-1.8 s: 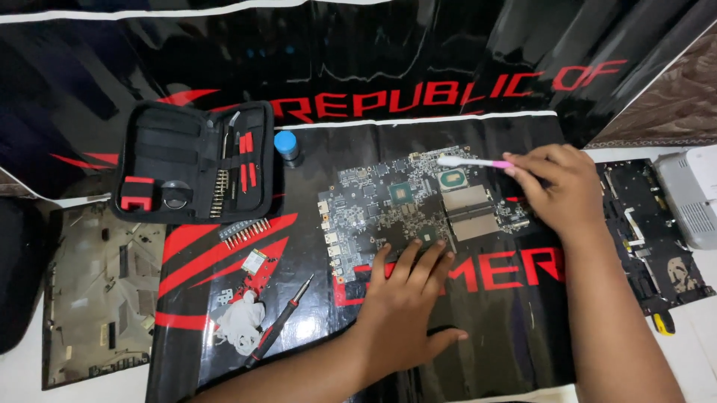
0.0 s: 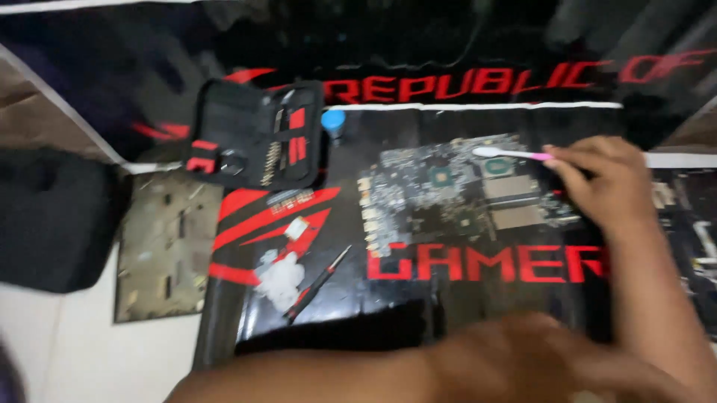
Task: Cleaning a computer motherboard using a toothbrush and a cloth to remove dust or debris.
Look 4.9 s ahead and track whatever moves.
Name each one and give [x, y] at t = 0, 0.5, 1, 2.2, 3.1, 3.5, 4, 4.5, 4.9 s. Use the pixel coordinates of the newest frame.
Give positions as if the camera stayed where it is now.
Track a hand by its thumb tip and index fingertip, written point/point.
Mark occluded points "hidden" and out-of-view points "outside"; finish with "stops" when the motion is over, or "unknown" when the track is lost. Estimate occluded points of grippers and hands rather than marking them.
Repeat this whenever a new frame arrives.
pink and white toothbrush: [529, 156] [529, 156] [533, 154] [543, 175] [555, 185] [571, 185] [584, 186] [568, 191] [562, 197]
right hand: [548, 159]/[549, 152] [549, 157]/[550, 149] [551, 155]/[553, 147] [556, 180]/[554, 169] [559, 192]/[562, 179] [574, 191]/[581, 180] [577, 187]/[596, 184] [563, 194]/[576, 186] [558, 203]/[569, 185]

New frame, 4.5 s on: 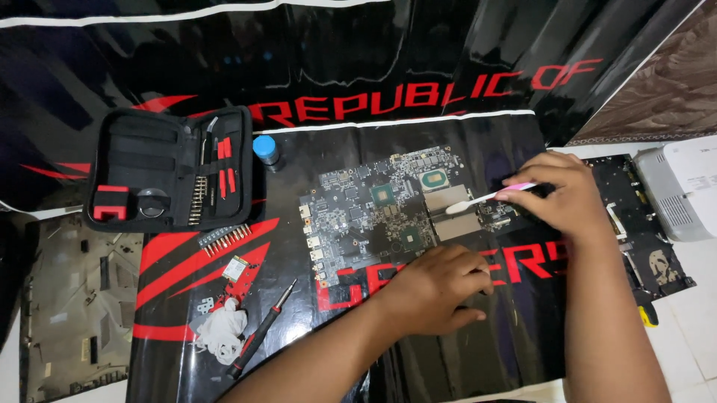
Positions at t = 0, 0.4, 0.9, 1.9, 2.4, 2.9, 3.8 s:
pink and white toothbrush: [499, 194] [494, 200] [494, 202] [481, 202] [518, 195] [497, 198] [505, 191]
right hand: [495, 197]/[505, 188] [492, 205]/[498, 188] [493, 209]/[502, 194] [478, 207]/[490, 195] [518, 201]/[531, 189] [497, 205]/[507, 192] [503, 194]/[518, 184]

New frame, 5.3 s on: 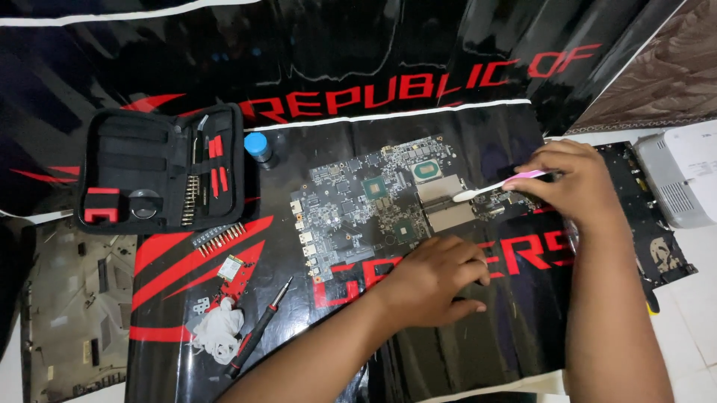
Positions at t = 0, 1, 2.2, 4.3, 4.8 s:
pink and white toothbrush: [505, 182] [487, 185] [511, 181] [492, 182] [491, 181]
right hand: [503, 189]/[519, 177] [484, 187]/[500, 183] [509, 184]/[529, 179] [488, 188]/[499, 179] [487, 188]/[505, 180]

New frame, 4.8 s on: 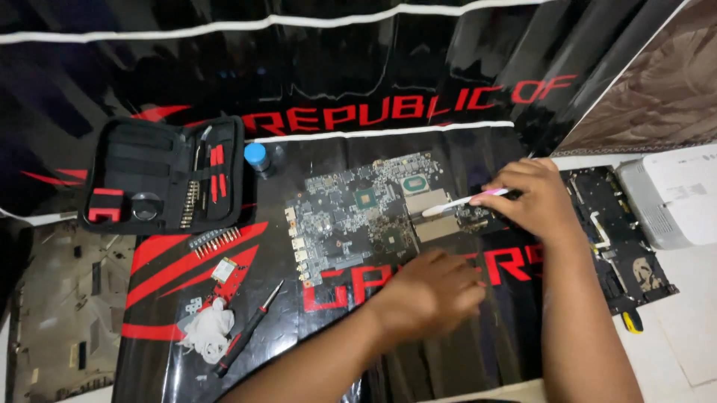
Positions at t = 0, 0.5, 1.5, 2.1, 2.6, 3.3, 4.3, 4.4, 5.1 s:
pink and white toothbrush: [475, 197] [478, 199] [466, 202] [470, 199] [470, 198] [464, 201] [468, 199] [456, 203] [492, 196]
left hand: [480, 302]/[475, 294] [470, 308]/[473, 277] stops
right hand: [472, 204]/[488, 197] [477, 203]/[490, 194] [465, 208]/[476, 194] [468, 205]/[484, 194] [469, 205]/[483, 194] [462, 205]/[479, 193] [466, 205]/[480, 194] [457, 209]/[472, 195] [490, 200]/[507, 189]

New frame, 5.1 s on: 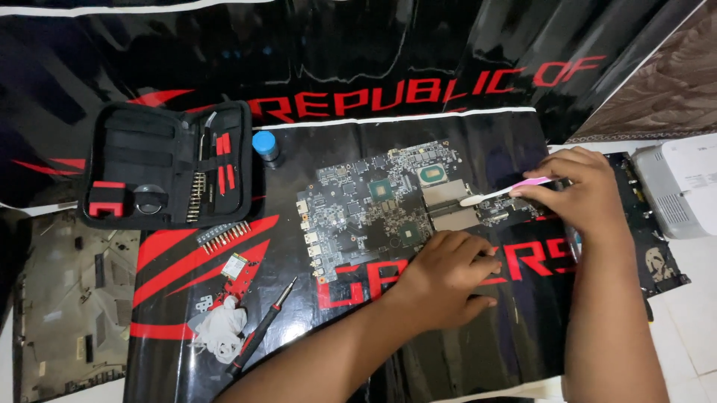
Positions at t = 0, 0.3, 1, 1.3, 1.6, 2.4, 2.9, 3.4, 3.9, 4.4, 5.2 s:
pink and white toothbrush: [513, 188] [512, 189] [534, 190] [571, 193] [554, 201] [538, 251] [546, 206] [556, 203] [565, 207] [545, 202] [581, 200]
right hand: [511, 192]/[530, 180] [506, 196]/[525, 183] [531, 195]/[553, 191] [565, 169]/[605, 194] [544, 177]/[595, 208] [513, 226]/[509, 220] [547, 170]/[580, 207] [559, 171]/[591, 200] [566, 175]/[605, 203] [543, 173]/[587, 197] [594, 170]/[615, 193]

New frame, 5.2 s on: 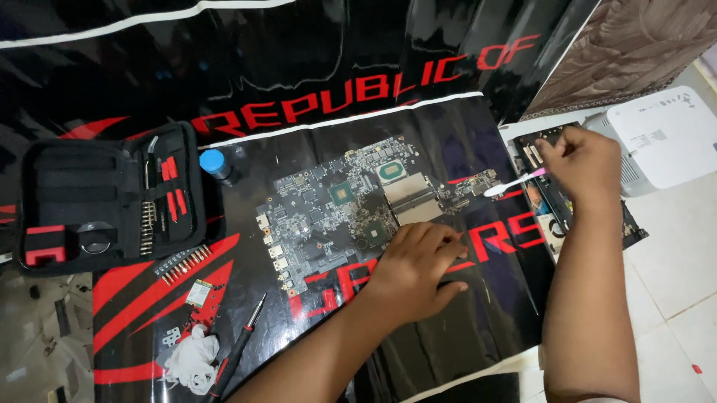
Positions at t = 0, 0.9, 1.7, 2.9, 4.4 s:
pink and white toothbrush: [534, 174] [515, 164] [535, 172] [397, 198] [382, 185]
right hand: [542, 143]/[563, 163] [522, 133]/[544, 157] [539, 143]/[563, 164] [409, 193]/[409, 177] [415, 180]/[386, 173]

